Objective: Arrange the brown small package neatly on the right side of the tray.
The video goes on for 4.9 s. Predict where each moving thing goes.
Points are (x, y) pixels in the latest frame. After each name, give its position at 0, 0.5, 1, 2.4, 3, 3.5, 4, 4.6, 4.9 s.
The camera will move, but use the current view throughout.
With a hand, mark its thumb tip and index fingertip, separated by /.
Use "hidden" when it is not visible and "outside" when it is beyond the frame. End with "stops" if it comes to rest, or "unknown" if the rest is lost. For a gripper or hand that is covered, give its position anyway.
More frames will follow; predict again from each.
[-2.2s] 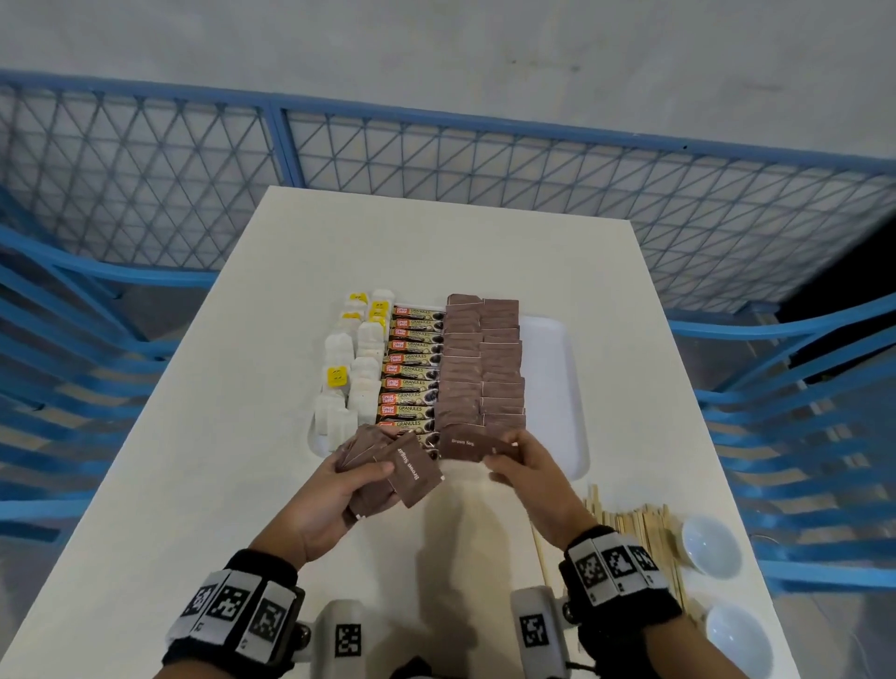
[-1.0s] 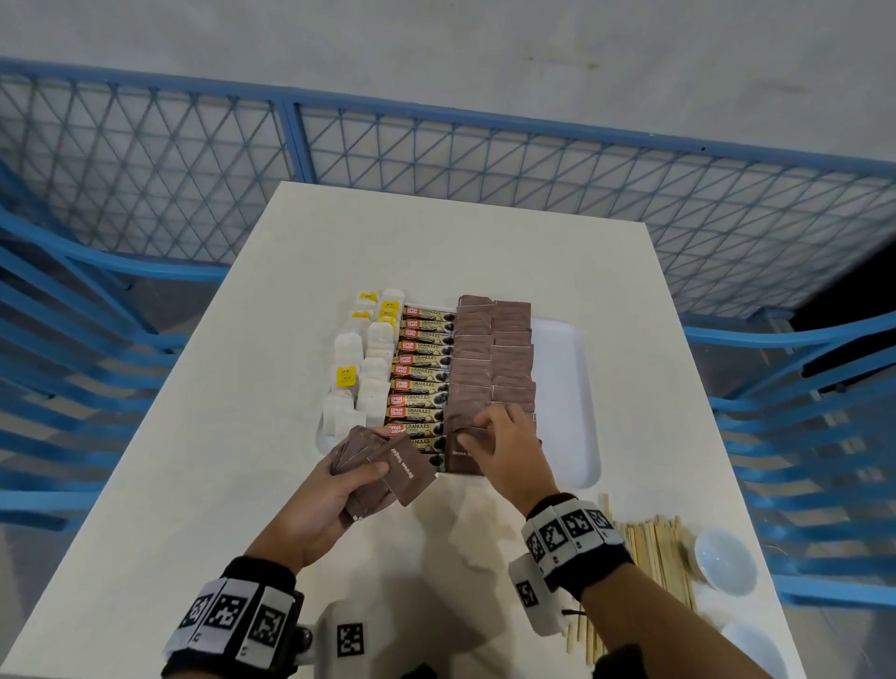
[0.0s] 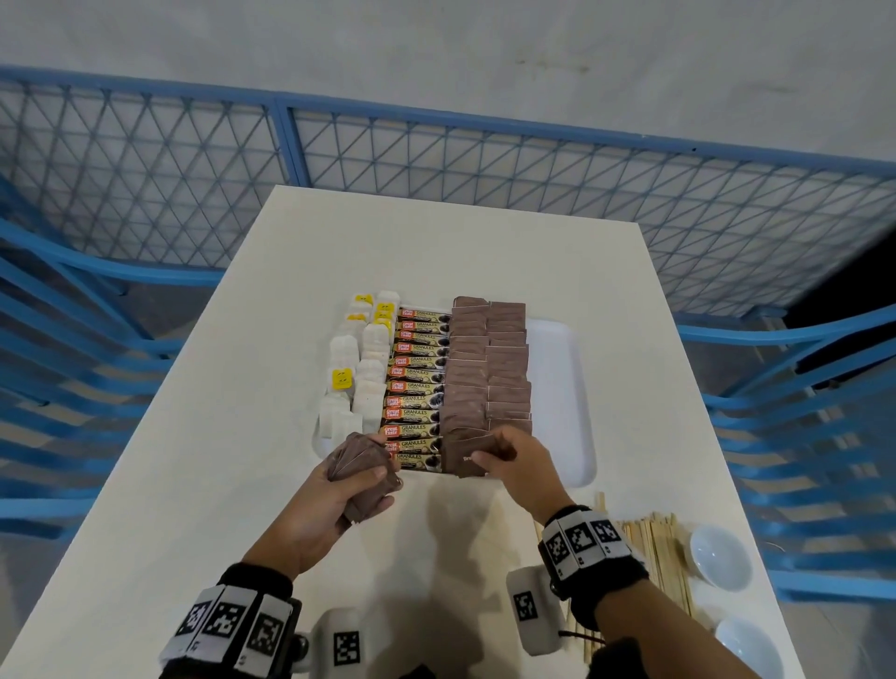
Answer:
stack of brown sugar packets: (363, 475) (365, 471) (386, 473) (388, 473) (402, 481) (389, 477) (404, 479) (397, 485) (394, 485)
left hand: (385, 471)/(390, 438) (382, 472)/(392, 435) (415, 486)/(411, 452) (406, 481)/(406, 444) (413, 457)/(416, 446) (400, 472)/(410, 454) (420, 484)/(410, 454) (407, 473)/(419, 463) (408, 479)/(414, 464)
right hand: (474, 454)/(480, 450) (464, 458)/(477, 449) (424, 448)/(428, 439) (517, 455)/(539, 433) (433, 483)/(435, 473) (519, 452)/(519, 446) (476, 443)/(481, 430) (482, 468)/(488, 460) (515, 465)/(527, 464)

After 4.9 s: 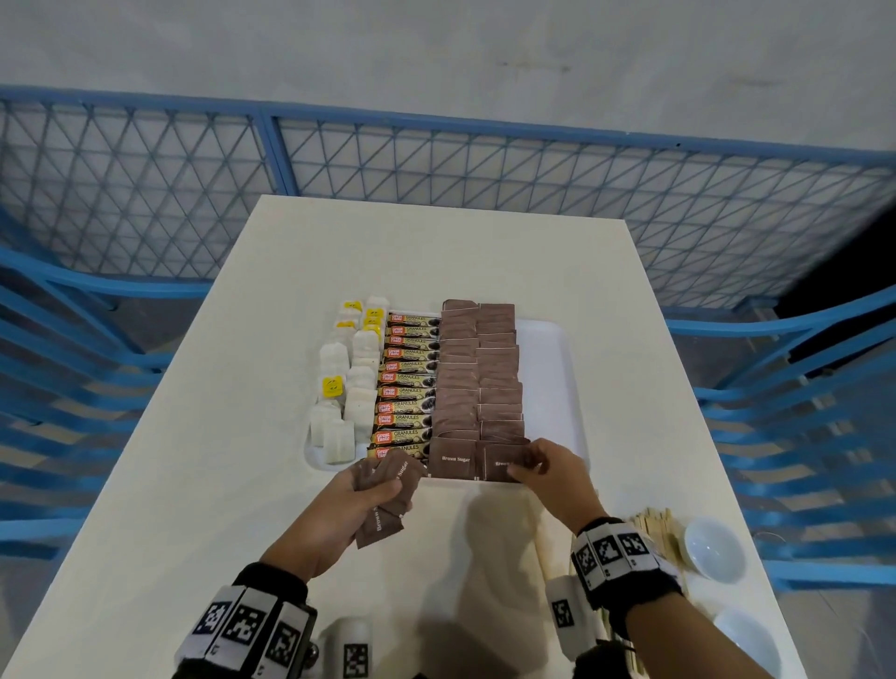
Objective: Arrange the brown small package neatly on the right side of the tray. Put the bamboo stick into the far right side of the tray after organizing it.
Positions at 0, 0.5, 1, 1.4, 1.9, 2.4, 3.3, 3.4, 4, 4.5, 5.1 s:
stack of brown sugar packets: (386, 491) (399, 487) (383, 496) (391, 489) (407, 475) (444, 456) (474, 461) (474, 460) (472, 459) stops
bundle of bamboo sticks: (657, 539) (657, 539) (657, 539) (657, 539) (657, 539) (657, 539) (657, 539) (657, 539) (657, 539) (645, 539) (673, 547)
left hand: (400, 485)/(406, 469) (423, 487)/(421, 462) (399, 484)/(409, 466) (397, 491)/(401, 464) (416, 470)/(419, 452) (431, 472)/(437, 456) (463, 459)/(460, 440) (461, 458)/(457, 440) (454, 474)/(449, 449) (529, 525)/(541, 527) (562, 545)/(570, 535)
right hand: (509, 466)/(520, 464) (461, 454)/(468, 428) (458, 464)/(468, 455) (454, 461)/(468, 445) (420, 486)/(422, 436) (506, 467)/(511, 458) (503, 469)/(510, 445) (503, 466)/(510, 442) (505, 464)/(512, 441) (599, 539)/(598, 533) (611, 579)/(624, 550)

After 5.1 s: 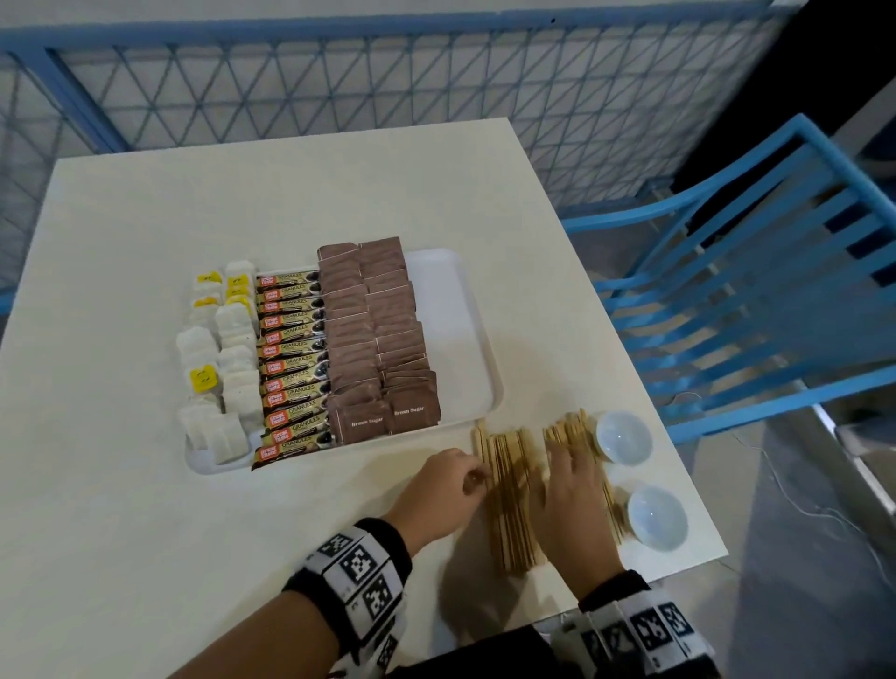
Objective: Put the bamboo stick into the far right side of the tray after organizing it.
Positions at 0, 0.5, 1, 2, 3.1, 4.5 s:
bundle of bamboo sticks: (529, 493) (515, 491) (504, 495) (484, 503) (460, 502) (360, 411)
left hand: (485, 475)/(493, 462) (495, 471)/(475, 450) (502, 466)/(487, 463) (482, 462)/(478, 449) (489, 434)/(463, 439) (406, 397)/(393, 384)
right hand: (538, 491)/(546, 461) (522, 479)/(544, 449) (500, 465)/(506, 460) (487, 485)/(471, 485) (465, 467)/(446, 463) (384, 411)/(356, 433)

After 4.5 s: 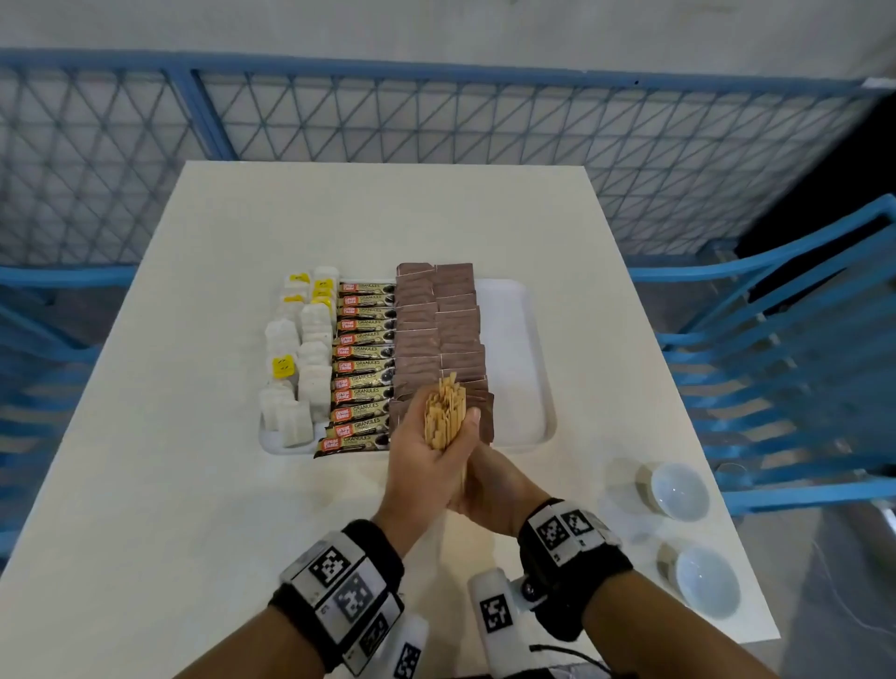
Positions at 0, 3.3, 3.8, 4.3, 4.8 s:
bundle of bamboo sticks: (445, 414) (326, 405) (347, 445) (397, 430) (442, 416)
right hand: (445, 422)/(417, 438) (285, 432)/(292, 420) (318, 463)/(317, 451) (322, 476)/(343, 465) (333, 466)/(332, 464)

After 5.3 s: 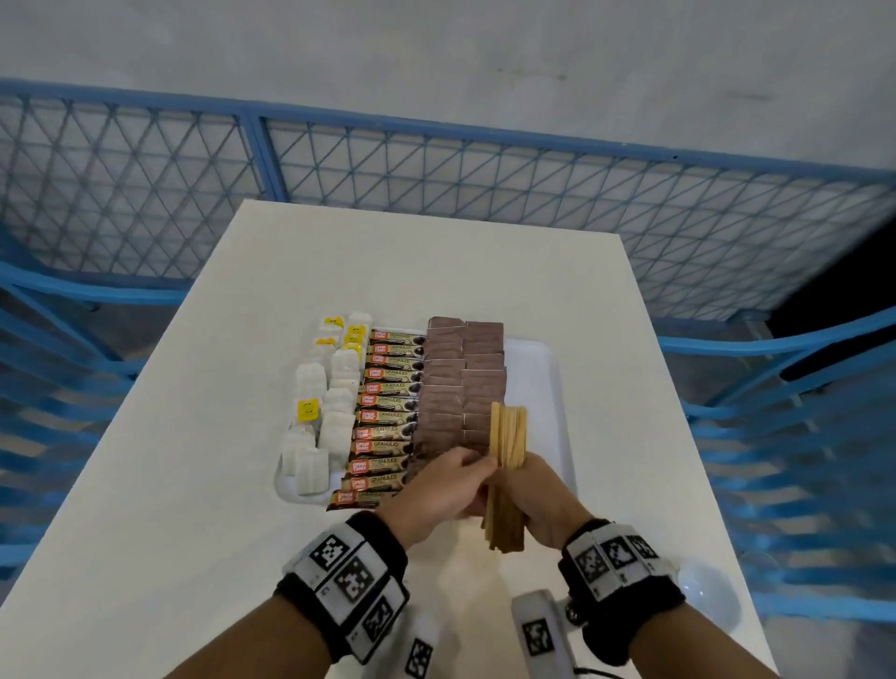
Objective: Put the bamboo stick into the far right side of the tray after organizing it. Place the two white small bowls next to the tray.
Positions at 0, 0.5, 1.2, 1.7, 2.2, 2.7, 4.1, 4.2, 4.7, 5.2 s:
bundle of bamboo sticks: (507, 475) (545, 432) (534, 424) (536, 426) (533, 427) (455, 307) stops
white tray with packets: (426, 419) (426, 419) (426, 419) (426, 419) (426, 419) (426, 419) (387, 351) (382, 342) (369, 305) (368, 302)
left hand: (496, 452)/(496, 458) (546, 408)/(548, 420) (528, 412)/(530, 411) (544, 465)/(538, 433) (525, 455)/(529, 439) (459, 441)/(447, 436) (269, 418)/(261, 398) (266, 401)/(260, 381) (256, 359)/(250, 340) (259, 367)/(234, 336)
right hand: (479, 472)/(469, 466) (530, 426)/(524, 434) (544, 420)/(553, 433) (564, 390)/(550, 374) (540, 389)/(513, 370) (567, 428)/(576, 404) (479, 431)/(505, 382) (471, 419)/(496, 371) (453, 375)/(475, 333) (458, 376)/(479, 340)

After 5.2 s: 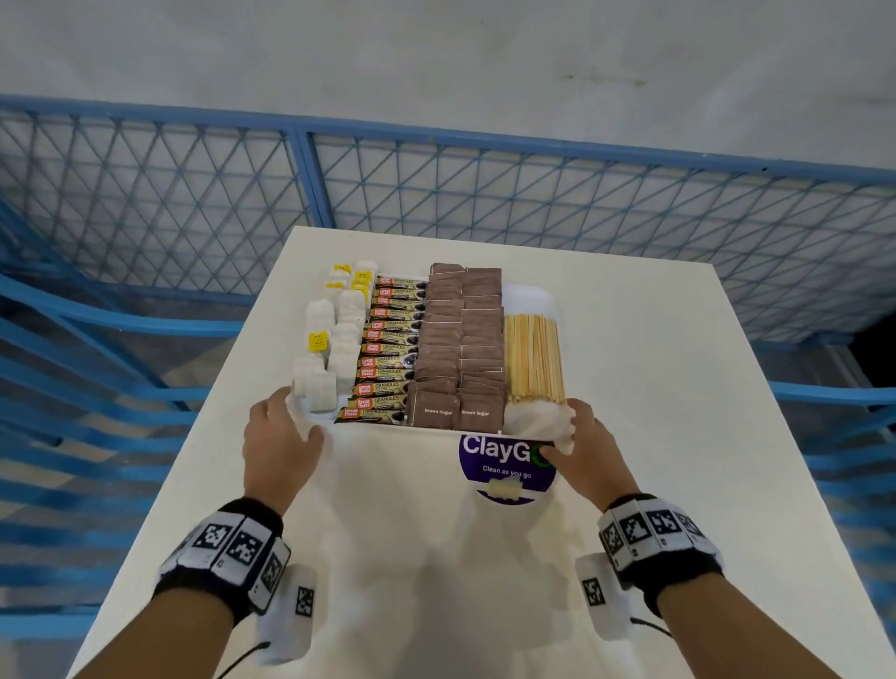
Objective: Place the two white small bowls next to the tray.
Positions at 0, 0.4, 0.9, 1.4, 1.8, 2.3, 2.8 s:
small white bowl: hidden outside outside outside (792, 632) (628, 435) (597, 384)
small white bowl: hidden outside outside outside outside (723, 399) (614, 325)
left hand: (316, 433)/(289, 396) (551, 536)/(559, 516) outside outside outside/(813, 584) (652, 460)/(627, 398) (616, 404)/(585, 337)
right hand: (544, 448)/(566, 403) (662, 598)/(661, 586) outside outside outside (686, 422)/(706, 370) (593, 349)/(607, 302)

